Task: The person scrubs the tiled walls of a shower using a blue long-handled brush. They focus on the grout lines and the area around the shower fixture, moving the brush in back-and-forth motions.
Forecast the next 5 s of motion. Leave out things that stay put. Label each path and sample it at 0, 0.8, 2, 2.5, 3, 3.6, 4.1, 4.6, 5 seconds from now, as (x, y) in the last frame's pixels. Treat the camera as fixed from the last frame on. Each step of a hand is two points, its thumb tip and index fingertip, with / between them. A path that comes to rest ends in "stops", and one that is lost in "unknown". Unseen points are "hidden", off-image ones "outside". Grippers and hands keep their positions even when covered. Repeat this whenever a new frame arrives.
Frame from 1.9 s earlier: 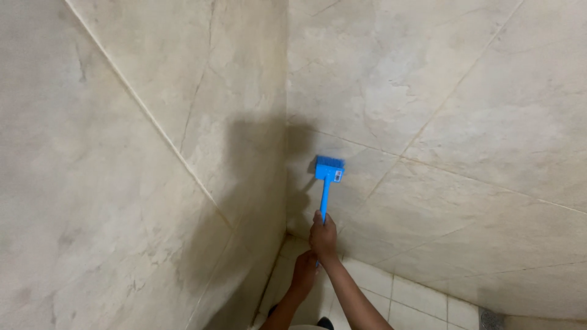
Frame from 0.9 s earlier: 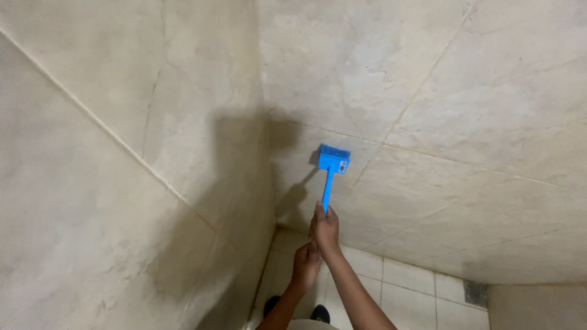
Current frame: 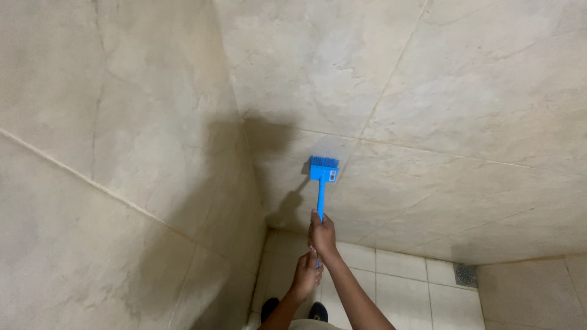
blue long-handled scrub brush: (322, 189) (329, 188) (366, 205) (369, 215) (375, 221) (375, 224) (392, 225) (404, 228) (419, 231)
left hand: (313, 248)/(318, 264) (319, 249)/(326, 264) (348, 265)/(351, 281) (358, 278)/(365, 293) (367, 280)/(376, 295) (368, 286)/(376, 303) (388, 289)/(396, 305) (407, 287)/(414, 301) (413, 284)/(419, 303)
right hand: (315, 209)/(315, 223) (324, 209)/(320, 223) (359, 225)/(356, 240) (368, 238)/(365, 253) (374, 241)/(371, 256) (378, 245)/(370, 261) (401, 249)/(393, 264) (417, 248)/(410, 264) (422, 248)/(413, 261)

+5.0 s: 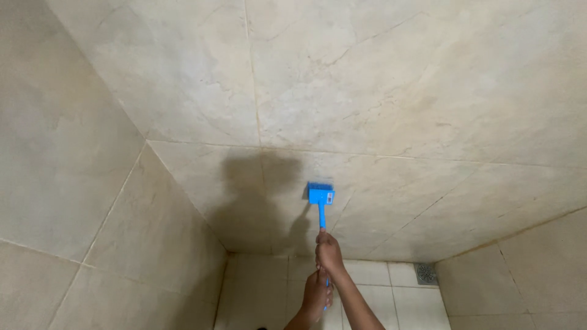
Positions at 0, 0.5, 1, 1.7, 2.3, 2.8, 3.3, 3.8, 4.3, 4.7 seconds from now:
blue long-handled scrub brush: (322, 212) (324, 208) (328, 203) (333, 203) (343, 204) (352, 206) (371, 203) (360, 215) (361, 215) (371, 206)
left hand: (322, 264)/(329, 281) (325, 263)/(332, 279) (327, 263)/(335, 279) (331, 263)/(338, 278) (340, 263)/(347, 277) (348, 264)/(355, 279) (368, 261)/(373, 278) (363, 269)/(367, 285) (358, 271)/(363, 288) (362, 270)/(367, 284)
right hand: (323, 227)/(317, 241) (325, 227)/(320, 240) (328, 226)/(323, 240) (334, 225)/(328, 240) (343, 225)/(338, 240) (351, 226)/(346, 240) (371, 225)/(365, 238) (362, 231)/(357, 245) (364, 232)/(358, 247) (371, 230)/(365, 244)

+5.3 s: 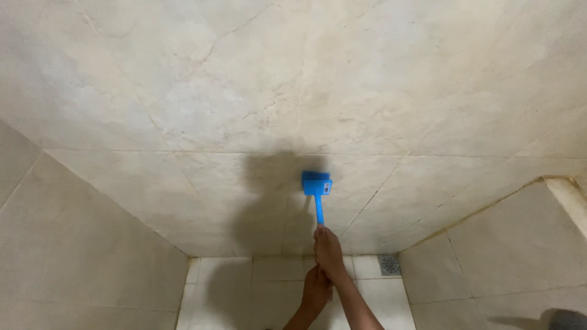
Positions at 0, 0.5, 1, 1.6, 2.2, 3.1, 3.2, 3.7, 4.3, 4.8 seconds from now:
blue long-handled scrub brush: (318, 203) (324, 206) (326, 209) (331, 211) (338, 214) (352, 211) (351, 215) (361, 210) (368, 212) (374, 210)
left hand: (327, 265)/(331, 280) (327, 265)/(333, 281) (330, 266)/(337, 282) (334, 269)/(339, 284) (341, 269)/(347, 286) (357, 268)/(365, 285) (358, 269)/(365, 286) (365, 268)/(375, 284) (372, 270)/(381, 283) (379, 271)/(385, 282)
right hand: (320, 227)/(315, 240) (323, 228)/(319, 242) (327, 229)/(322, 241) (331, 231)/(326, 244) (339, 232)/(333, 246) (353, 233)/(348, 246) (353, 233)/(349, 247) (362, 232)/(358, 245) (368, 231)/(364, 244) (372, 230)/(369, 242)

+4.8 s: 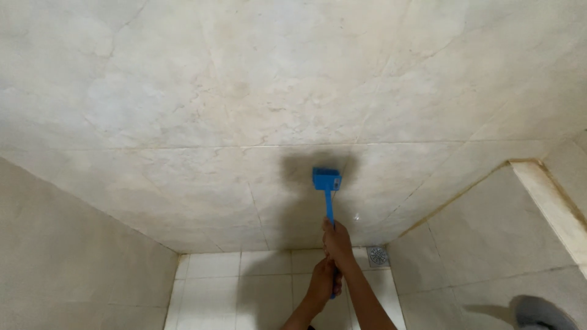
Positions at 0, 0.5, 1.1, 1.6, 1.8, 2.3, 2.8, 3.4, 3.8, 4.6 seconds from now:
blue long-handled scrub brush: (328, 198) (323, 202) (329, 206) (339, 200) (344, 203) (346, 200) (355, 199) (365, 197) (370, 200) (386, 198)
left hand: (333, 259)/(339, 270) (321, 263)/(332, 277) (333, 260)/(339, 276) (346, 256)/(353, 271) (349, 256)/(355, 272) (352, 254)/(360, 268) (362, 256)/(370, 269) (374, 257)/(381, 268) (386, 265)/(388, 271) (396, 259)/(404, 267)
right hand: (326, 219)/(324, 231) (318, 225)/(315, 237) (329, 224)/(325, 232) (340, 218)/(336, 229) (342, 220)/(338, 230) (347, 218)/(344, 230) (357, 219)/(353, 229) (365, 218)/(363, 230) (371, 219)/(368, 230) (386, 218)/(384, 230)

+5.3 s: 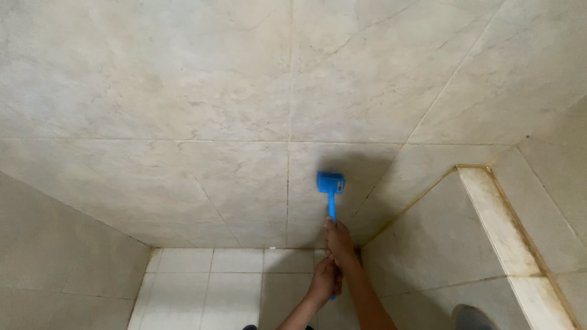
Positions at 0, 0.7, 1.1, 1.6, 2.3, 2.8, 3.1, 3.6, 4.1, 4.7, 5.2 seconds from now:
blue long-handled scrub brush: (331, 200) (342, 205) (351, 198) (341, 202) (336, 207) (348, 205) (357, 200) (370, 201) (374, 198) (379, 197) (389, 200)
left hand: (332, 255)/(338, 267) (345, 257)/(352, 267) (350, 261)/(359, 268) (341, 261)/(351, 271) (332, 269)/(338, 279) (348, 260)/(355, 270) (363, 258)/(370, 265) (381, 275)/(378, 261) (382, 267)/(385, 264) (384, 270)/(388, 264) (392, 267)/(397, 268)
right hand: (329, 217)/(328, 228) (340, 219)/(339, 231) (346, 219)/(345, 230) (337, 225)/(334, 234) (326, 228)/(326, 238) (343, 224)/(341, 232) (354, 220)/(351, 228) (369, 223)/(366, 232) (371, 220)/(370, 231) (378, 219)/(376, 230) (385, 222)/(383, 231)

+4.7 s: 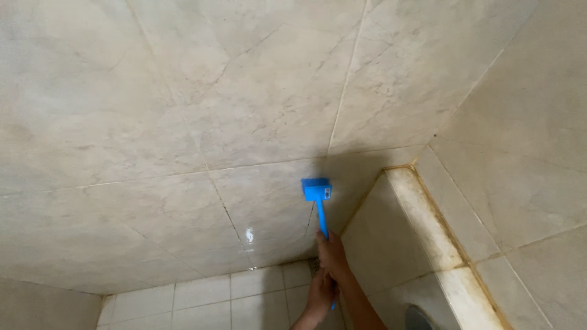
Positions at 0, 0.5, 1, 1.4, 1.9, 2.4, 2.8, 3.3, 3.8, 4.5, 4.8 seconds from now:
blue long-handled scrub brush: (320, 208) (329, 209) (337, 211) (343, 210) (355, 209) (372, 209) (380, 206) (380, 213) (381, 229) (374, 256) (380, 266)
left hand: (334, 281)/(337, 274) (340, 277)/(345, 277) (346, 273)/(349, 273) (349, 275)/(353, 278) (357, 275)/(359, 279) (362, 270)/(366, 277) (365, 261)/(370, 273) (357, 261)/(362, 279) (349, 285)/(347, 288) (334, 285)/(326, 307) (333, 292)/(325, 311)
right hand: (319, 231)/(319, 242) (327, 232)/(327, 242) (333, 232)/(333, 242) (340, 230)/(339, 240) (351, 230)/(349, 241) (363, 230)/(361, 238) (368, 227)/(366, 235) (365, 231)/(363, 238) (359, 238)/(355, 244) (354, 261)/(348, 267) (357, 269)/(351, 276)

